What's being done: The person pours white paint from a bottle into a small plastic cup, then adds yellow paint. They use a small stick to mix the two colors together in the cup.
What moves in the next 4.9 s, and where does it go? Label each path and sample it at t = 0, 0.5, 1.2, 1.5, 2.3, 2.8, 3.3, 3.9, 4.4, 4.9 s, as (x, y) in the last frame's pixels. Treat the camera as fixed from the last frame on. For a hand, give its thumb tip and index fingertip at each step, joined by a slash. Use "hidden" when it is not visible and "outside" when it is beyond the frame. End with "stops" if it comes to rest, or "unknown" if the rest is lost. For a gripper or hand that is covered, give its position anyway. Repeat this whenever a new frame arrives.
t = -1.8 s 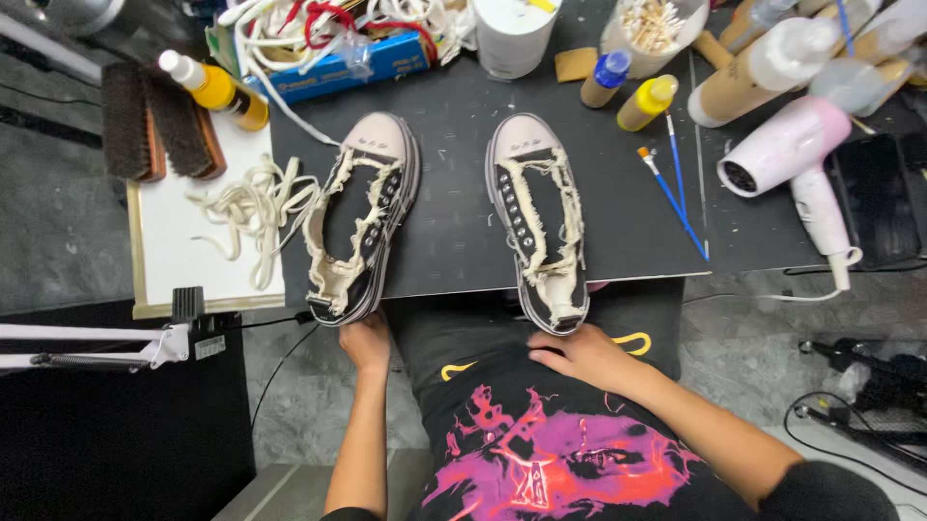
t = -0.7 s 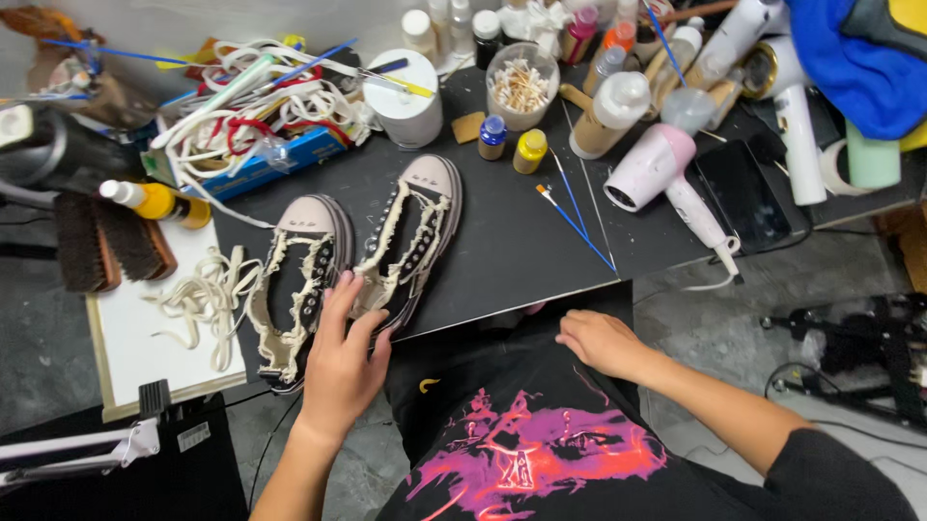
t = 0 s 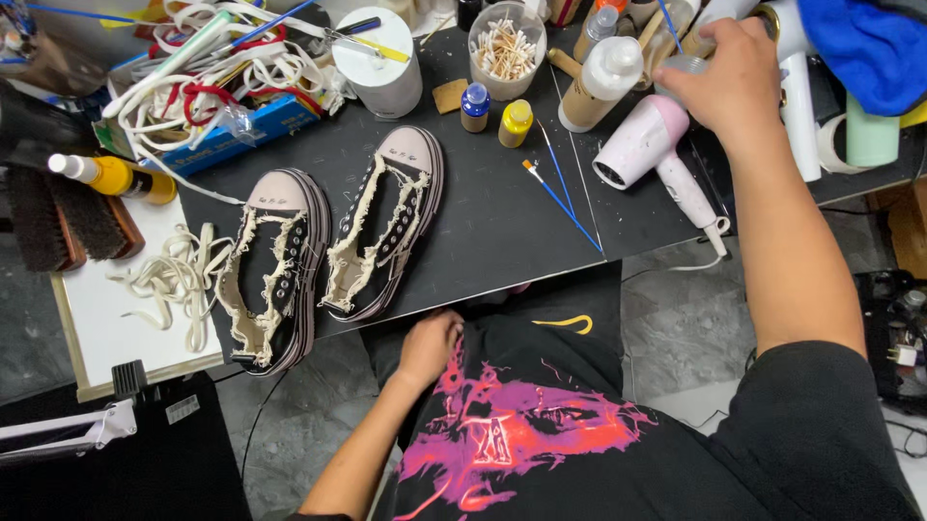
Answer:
small clear plastic cup: (678, 75) (692, 81) (595, 191) (514, 260) (479, 264) (463, 253) (472, 245) (483, 263) (475, 265) (459, 258)
pink and white hair dryer: (646, 142) (646, 142) (646, 142) (646, 142) (678, 153) (637, 164) (617, 181) (598, 208) (569, 228) (536, 291)
left hand: (456, 325)/(455, 318) (471, 350)/(473, 328) (528, 297)/(499, 231) (526, 284)/(510, 234) (509, 286)/(488, 233) (492, 271)/(465, 218) (503, 258)/(476, 210) (514, 280)/(493, 228) (491, 270)/(492, 232) (457, 257)/(489, 245)
right hand: (670, 81)/(711, 42) (673, 100)/(714, 56) (593, 235)/(605, 174) (650, 208)/(684, 168) (697, 197)/(720, 182) (644, 234)/(656, 202) (626, 227)/(663, 199) (626, 239)/(658, 208) (619, 259)/(648, 224) (608, 283)/(619, 269)

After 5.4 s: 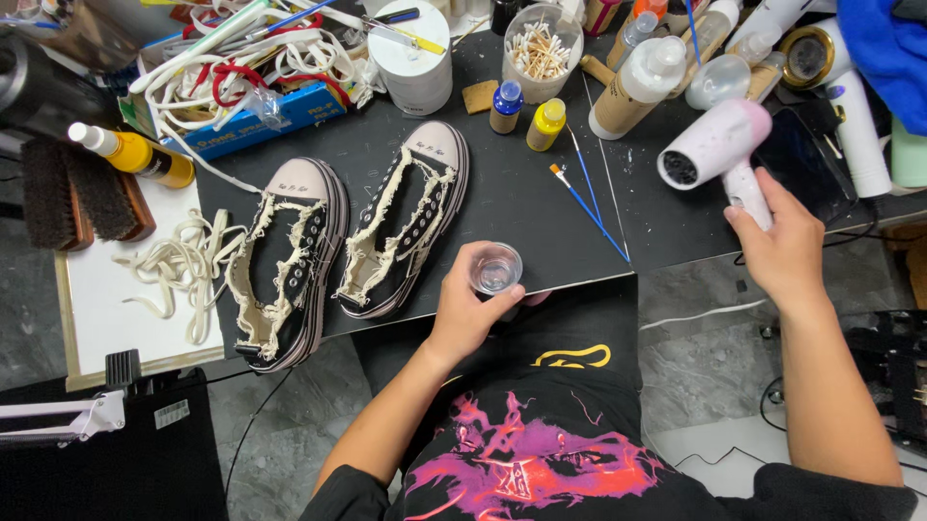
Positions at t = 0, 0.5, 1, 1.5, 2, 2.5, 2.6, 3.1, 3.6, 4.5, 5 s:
small clear plastic cup: (494, 269) (479, 241) (520, 228) (515, 217) stops
pink and white hair dryer: (720, 146) (694, 151) (698, 139) stops
large white bottle with brown label: (636, 88) (636, 88) (643, 98) (641, 177) (596, 208) (556, 244) (546, 245) (506, 287) (508, 327) (541, 306) (541, 314)
left hand: (521, 289)/(505, 250) (495, 264)/(468, 215) (525, 252)/(510, 198) (530, 256)/(506, 188) (534, 280)/(528, 239) (495, 262)/(493, 231) (492, 259)/(487, 215) (504, 295)/(493, 250) (506, 326)/(511, 285) (532, 286)/(540, 249) (507, 266)/(550, 257)
right hand: (734, 213)/(762, 175) (688, 188)/(729, 148) (617, 109)/(673, 60) (663, 183)/(658, 115) (630, 219)/(585, 150) (533, 275)/(564, 193) (514, 285)/(556, 205) (486, 313)/(537, 253) (490, 345)/(529, 294) (508, 320)/(565, 276) (512, 337)/(569, 286)

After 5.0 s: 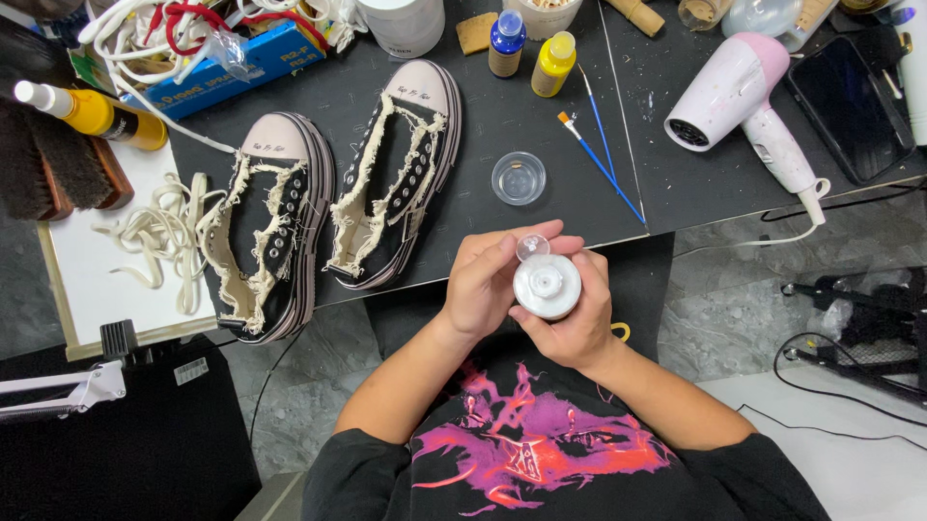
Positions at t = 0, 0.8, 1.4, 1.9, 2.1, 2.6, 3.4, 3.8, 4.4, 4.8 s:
small clear plastic cup: (517, 178) (528, 182) (309, 410) (369, 362) (499, 263) (523, 193) stops
large white bottle with brown label: (546, 287) (632, 169) (675, 162) (649, 184) (636, 188) (603, 144) (587, 138) stops
left hand: (509, 236)/(557, 225) (534, 208)/(502, 139) (329, 414)/(314, 375) (384, 378)/(353, 336) (502, 290)/(475, 232) (530, 228)/(488, 149) (531, 223)/(478, 147) stops
right hand: (514, 309)/(578, 257) (611, 194)/(651, 128) (665, 182)/(680, 144) (608, 218)/(672, 150) (602, 210)/(649, 150) (593, 162)/(571, 142) (566, 148)/(543, 144) (571, 146)/(554, 145) (583, 151)/(562, 151) (587, 153)/(565, 151)

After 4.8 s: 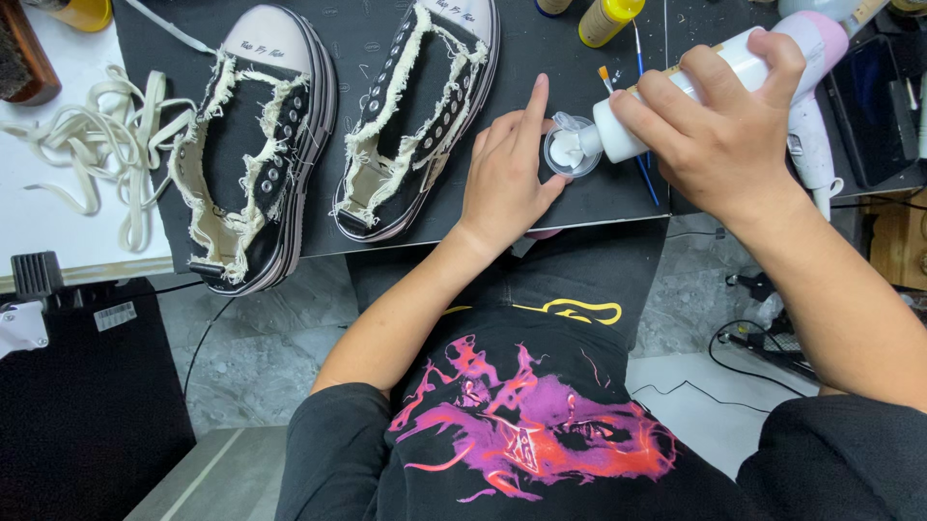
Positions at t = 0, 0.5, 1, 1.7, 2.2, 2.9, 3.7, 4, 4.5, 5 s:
small clear plastic cup: (572, 148) (571, 148) (571, 148) (579, 146) (631, 129) (611, 151) (605, 137) (604, 138) (598, 132) (591, 130)
large white bottle with brown label: (679, 97) (680, 99) (679, 96) (669, 124) (752, 120) (779, 128) (817, 22) (810, 19) (774, 57) (711, 66)
left hand: (566, 181)/(541, 77) (564, 183)/(541, 79) (565, 185)/(544, 80) (574, 181)/(545, 75) (598, 170)/(582, 40) (586, 181)/(599, 77) (585, 174)/(589, 74) (583, 175)/(586, 74) (578, 169)/(584, 67) (578, 166)/(579, 63)
right hand: (667, 115)/(645, 107) (665, 114)/(648, 112) (663, 116)/(643, 105) (640, 154)/(670, 90) (666, 148)/(771, 72) (677, 145)/(781, 90) (731, 56)/outside (737, 59)/outside (695, 88)/(767, 28) (664, 93)/(660, 73)

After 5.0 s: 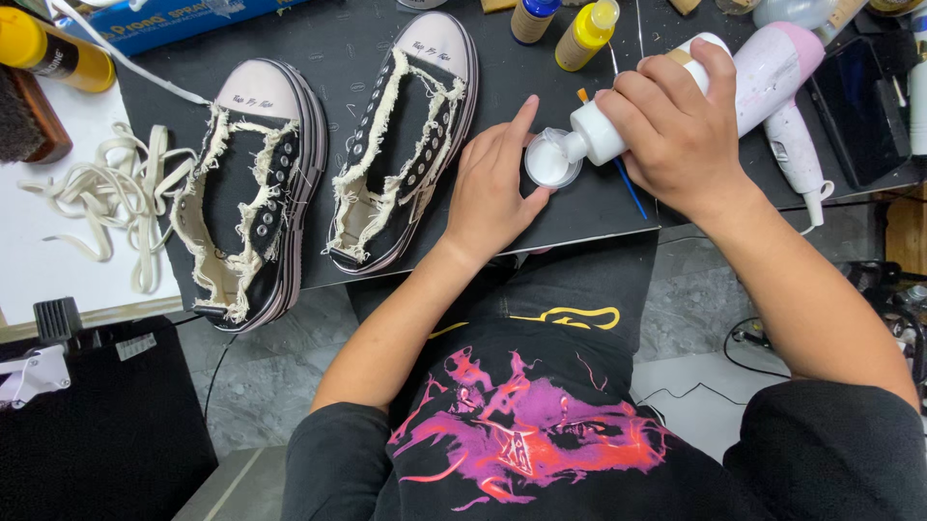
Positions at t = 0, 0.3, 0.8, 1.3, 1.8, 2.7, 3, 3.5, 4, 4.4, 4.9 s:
large white bottle with brown label: (645, 101) (647, 105) (630, 121) (673, 76) (706, 19) (718, 8) stops
small yellow paint bottle: (585, 36) (585, 36) (585, 36) (585, 36) (585, 36) (599, 37) (602, 106) (554, 202) (541, 206) (541, 225) (611, 156)
left hand: (549, 190)/(533, 98) (549, 190)/(533, 101) (551, 192)/(532, 102) (549, 193)/(537, 102) (551, 195)/(540, 105) (567, 207)/(554, 111) (572, 194)/(550, 118) (550, 180)/(569, 142) (538, 175)/(557, 143) (527, 166)/(567, 175) (500, 203)/(496, 174)
right hand: (619, 117)/(610, 101) (614, 112)/(604, 105) (616, 141)/(611, 99) (646, 116)/(736, 18) (699, 31)/outside (575, 58)/(624, 11) (600, 120)/(606, 59) (590, 193)/(544, 162) (571, 212)/(543, 160) (571, 243)/(538, 188) (608, 174)/(596, 131)

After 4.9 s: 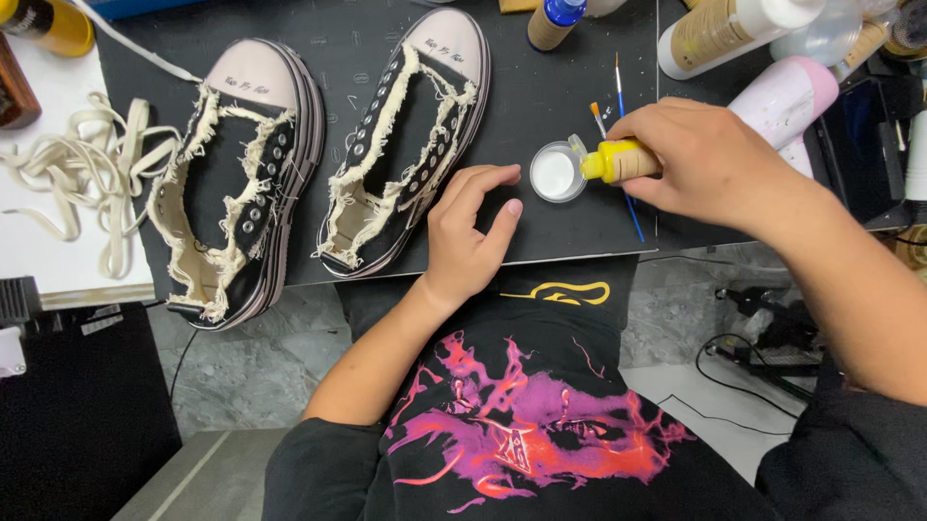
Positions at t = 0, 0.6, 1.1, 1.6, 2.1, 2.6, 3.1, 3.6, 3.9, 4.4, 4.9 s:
small yellow paint bottle: (626, 161) (591, 158) (586, 161) (591, 160) (598, 158) (622, 157) (671, 78) (627, 27) (623, 31) stops
pair of blue paintbrushes: (629, 200) (629, 200) (629, 200) (629, 200) (629, 200) (629, 200) (629, 200) (629, 200) (629, 200) (629, 200) (661, 116)
left hand: (513, 200)/(512, 170) (509, 196)/(508, 170) (509, 198)/(508, 173) (510, 199)/(509, 174) (507, 199)/(506, 174) (510, 204)/(509, 178) (510, 204)/(511, 179) (518, 209)/(520, 188) (519, 210)/(524, 190) stops
right hand: (625, 180)/(619, 135) (614, 161)/(599, 145) (605, 164)/(584, 139) (620, 169)/(588, 137) (613, 176)/(593, 139) (616, 185)/(615, 131) (648, 100)/(722, 27) (603, 43)/outside (592, 50)/(665, 4) (619, 140)/(650, 100) (650, 143)/(666, 119)

